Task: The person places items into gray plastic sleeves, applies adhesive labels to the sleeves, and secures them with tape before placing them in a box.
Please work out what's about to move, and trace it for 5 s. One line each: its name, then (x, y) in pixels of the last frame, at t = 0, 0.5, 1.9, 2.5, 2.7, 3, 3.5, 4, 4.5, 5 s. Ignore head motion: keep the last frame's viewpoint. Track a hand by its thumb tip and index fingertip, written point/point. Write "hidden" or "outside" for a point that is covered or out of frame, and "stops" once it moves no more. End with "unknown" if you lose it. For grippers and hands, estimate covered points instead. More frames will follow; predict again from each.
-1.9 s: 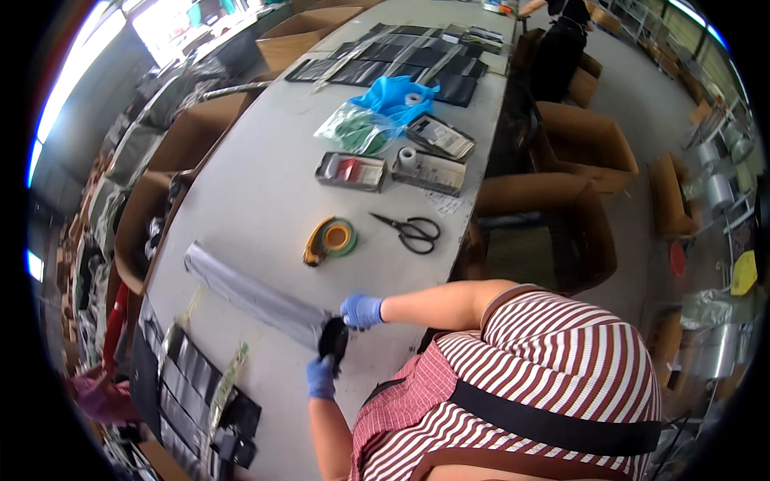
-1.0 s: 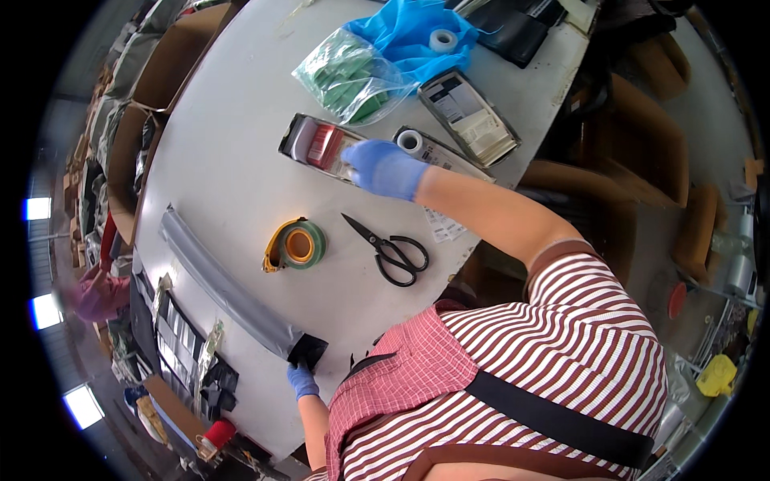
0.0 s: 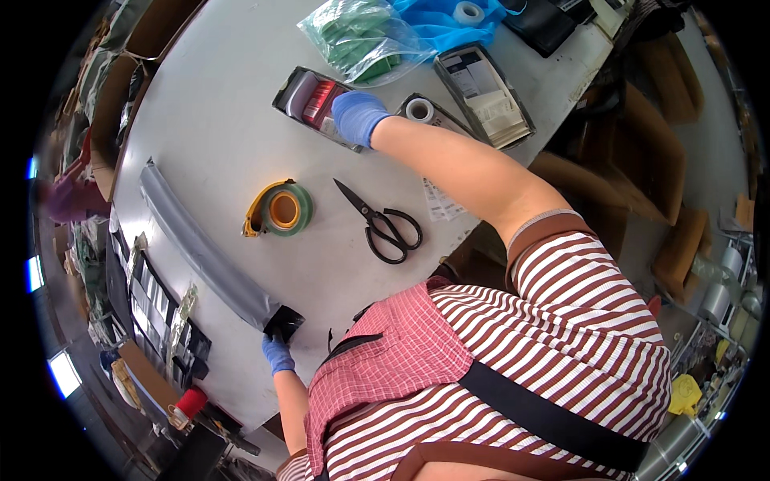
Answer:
small white paper card: hidden (332, 128) hidden hidden hidden (369, 65) (386, 66) (345, 255) (300, 306) hidden
small green packet: hidden hidden hidden hidden hidden (380, 52) (389, 54) (316, 241) hidden hidden
left hand: (273, 323)/(275, 322) (275, 325)/(277, 323) (275, 326)/(275, 325) (273, 324)/(278, 326) (273, 323)/(277, 323) (274, 320)/(279, 320) (276, 316)/(282, 315) (277, 315)/(260, 313) (271, 311)/(264, 308) (270, 308)/(265, 308)
right hand: (339, 120)/(345, 120) (350, 129)/(347, 127) (374, 64)/(373, 62) (380, 64)/(380, 62) (379, 60)/(380, 60) (385, 58)/(387, 58) (385, 62)/(395, 66) (335, 243)/(332, 238) (296, 299)/(297, 293) (279, 274)/(276, 271)

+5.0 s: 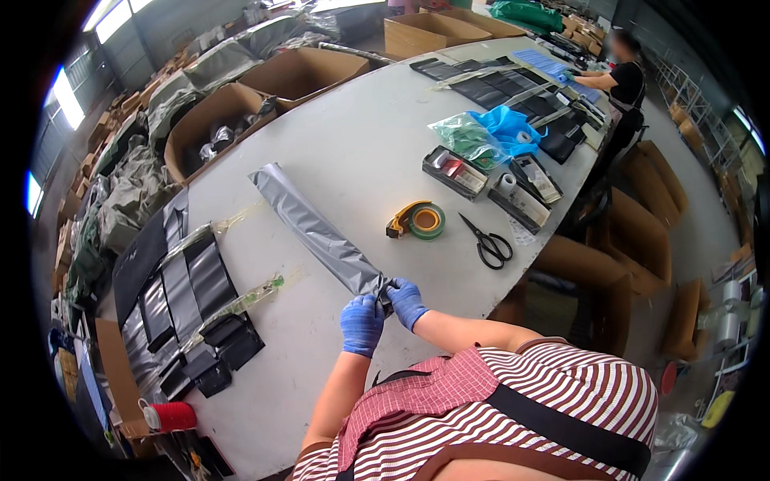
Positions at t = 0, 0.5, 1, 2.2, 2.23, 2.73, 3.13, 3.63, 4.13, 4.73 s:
long gray plastic sleeve package: (319, 236) (316, 234) (307, 243) (321, 252) (321, 251) (323, 247) (323, 248) (324, 264) (318, 254) (328, 269)
white printed shipping label: (525, 204) (525, 204) (525, 204) (525, 204) (525, 204) (525, 204) (525, 204) (525, 204) (525, 204) (508, 212)
left hand: (377, 304)/(372, 303) (373, 307)/(368, 308) (366, 310)/(361, 308) (366, 324)/(372, 325) (367, 324)/(373, 325) (363, 315)/(370, 293) (370, 319)/(372, 302) (358, 337)/(364, 342) (370, 307)/(333, 286) (385, 333)/(343, 311)
right hand: (381, 288)/(377, 287) (370, 296)/(369, 294) (372, 299)/(366, 297) (383, 334)/(380, 329) (385, 334)/(382, 329) (484, 339)/(477, 337) (401, 300)/(395, 300) (387, 309)/(393, 310) (398, 310)/(398, 304) (513, 222)/(511, 219)

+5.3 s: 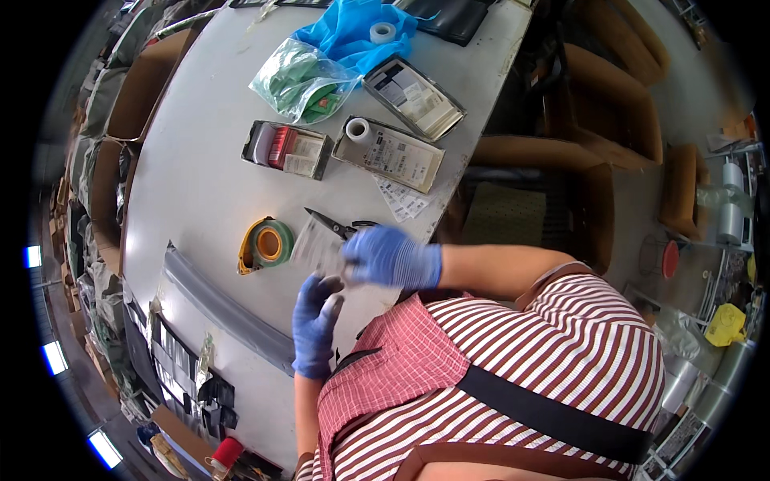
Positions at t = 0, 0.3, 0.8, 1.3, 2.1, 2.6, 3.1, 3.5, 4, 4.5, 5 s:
long gray plastic sleeve package: (225, 315) (225, 315) (225, 315) (225, 315) (225, 315) (225, 315) (225, 315) (246, 319) (263, 326) (244, 340) (244, 340)
yellow tape dispenser with green tape: (265, 244) (265, 244) (265, 244) (265, 244) (265, 244) (265, 244) (265, 244) (265, 244) (270, 237) (279, 323) (298, 400)
white printed shipping label: (320, 249) (315, 285) (281, 282) (278, 290) (313, 308) (315, 350) (221, 316) (224, 299) (251, 316) (232, 336) (232, 336)
white label backing paper: hidden hidden hidden hidden hidden (328, 298) (460, 264) (449, 258) hidden hidden hidden
left hand: (335, 298)/(327, 275) (319, 295)/(320, 289) (306, 302)/(310, 299) (306, 305)/(312, 300) (324, 316)/(319, 305) (304, 326)/(313, 325) (229, 334)/(225, 327) (243, 297)/(225, 285) (278, 317)/(236, 306) (253, 340)/(280, 334) (298, 387)/(311, 385)
right hand: (351, 274)/(356, 262) (350, 293)/(349, 281) (345, 294)/(346, 296) (339, 295)/(339, 298) (333, 307)/(333, 309) (352, 320)/(348, 311) (473, 266)/(481, 260) (445, 295)/(454, 286) (275, 222)/(256, 211) (295, 305)/(272, 281) (334, 386)/(305, 358)

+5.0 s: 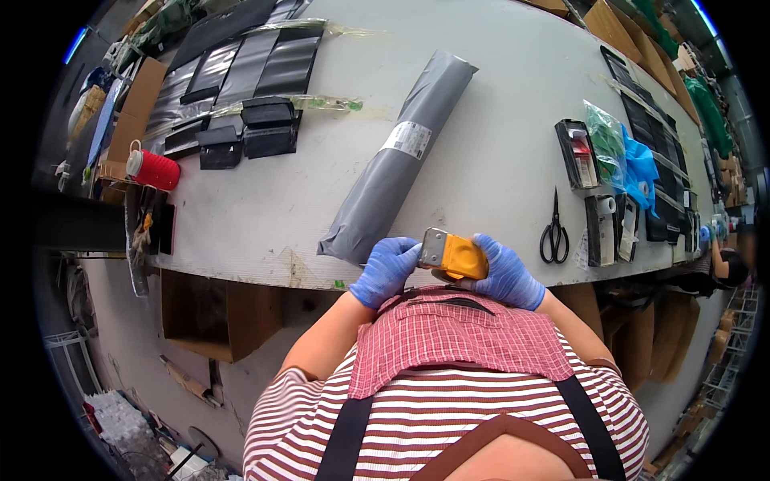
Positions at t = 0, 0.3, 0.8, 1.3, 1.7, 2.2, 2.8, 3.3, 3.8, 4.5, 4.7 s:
long gray plastic sleeve package: (399, 154) (399, 154) (386, 136) (369, 128) (359, 129) (357, 125) (409, 135) outside hidden hidden hidden
yellow tape dispenser with green tape: (455, 256) (441, 266) (387, 238) (419, 243) (395, 224) (447, 196) (500, 190) stops
white printed shipping label: (408, 138) (408, 138) (380, 118) (374, 114) (369, 110) (362, 109) (405, 117) hidden hidden hidden hidden
left hand: (425, 245)/(427, 257) (331, 229)/(327, 229) (329, 235)/(328, 206) (317, 215)/(311, 197) (324, 214)/(309, 189) (311, 202)/(310, 205) (388, 143)/(414, 151) outside (433, 226)/(449, 208) (534, 215)/(544, 196) (536, 204)/(544, 183)
right hand: (461, 283)/(471, 240) (451, 288)/(458, 252) (397, 258)/(404, 236) (436, 269)/(430, 231) (415, 241)/(402, 204) (450, 180)/(444, 179) (452, 234)/(444, 232) outside (468, 286)/(456, 281) (545, 298)/(537, 298) (547, 282)/(540, 285)

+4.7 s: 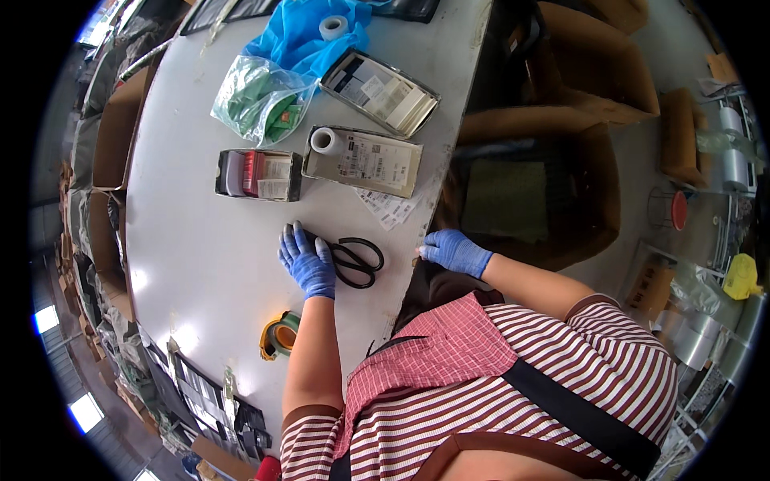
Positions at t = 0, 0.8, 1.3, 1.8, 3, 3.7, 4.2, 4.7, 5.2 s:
right hand: (419, 251)/(425, 250) (420, 253)/(431, 257) (420, 256)/(428, 260) (410, 262)/(417, 265) (422, 225)/(427, 225) (388, 179)/(387, 167) (400, 161)/(404, 155) (389, 181)/(387, 174) (460, 160)/(456, 154)

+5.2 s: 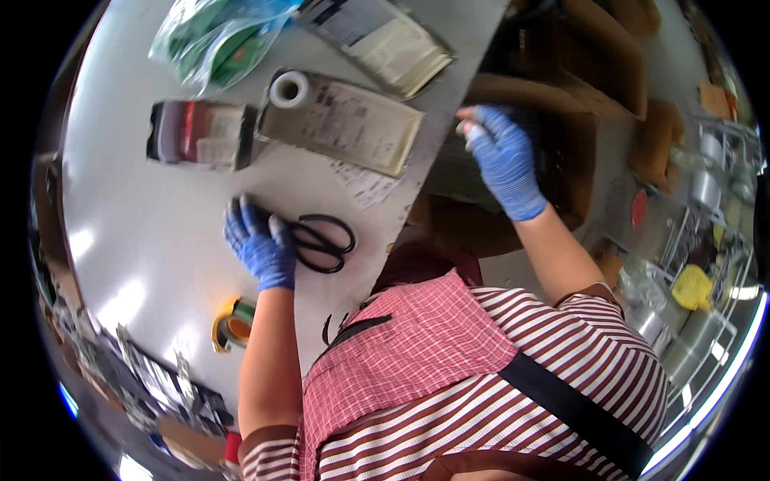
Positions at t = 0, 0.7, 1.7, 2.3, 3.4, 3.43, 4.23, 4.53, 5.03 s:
left hand: (273, 218)/(243, 195) (256, 214)/(231, 194) (421, 223)/(439, 196) (412, 212)/(421, 192) (413, 213)/(419, 196) (413, 213)/(419, 196) (412, 213)/(418, 196) (406, 206)/(410, 193) (394, 201)/(399, 189)
right hand: (468, 129)/(463, 119) (424, 301)/(421, 303) (468, 292)/(467, 286) (481, 228)/(480, 228) (467, 229)/(467, 228) (467, 229)/(467, 228) (466, 233)/(465, 231) (475, 279)/(460, 278) (499, 269)/(486, 272)

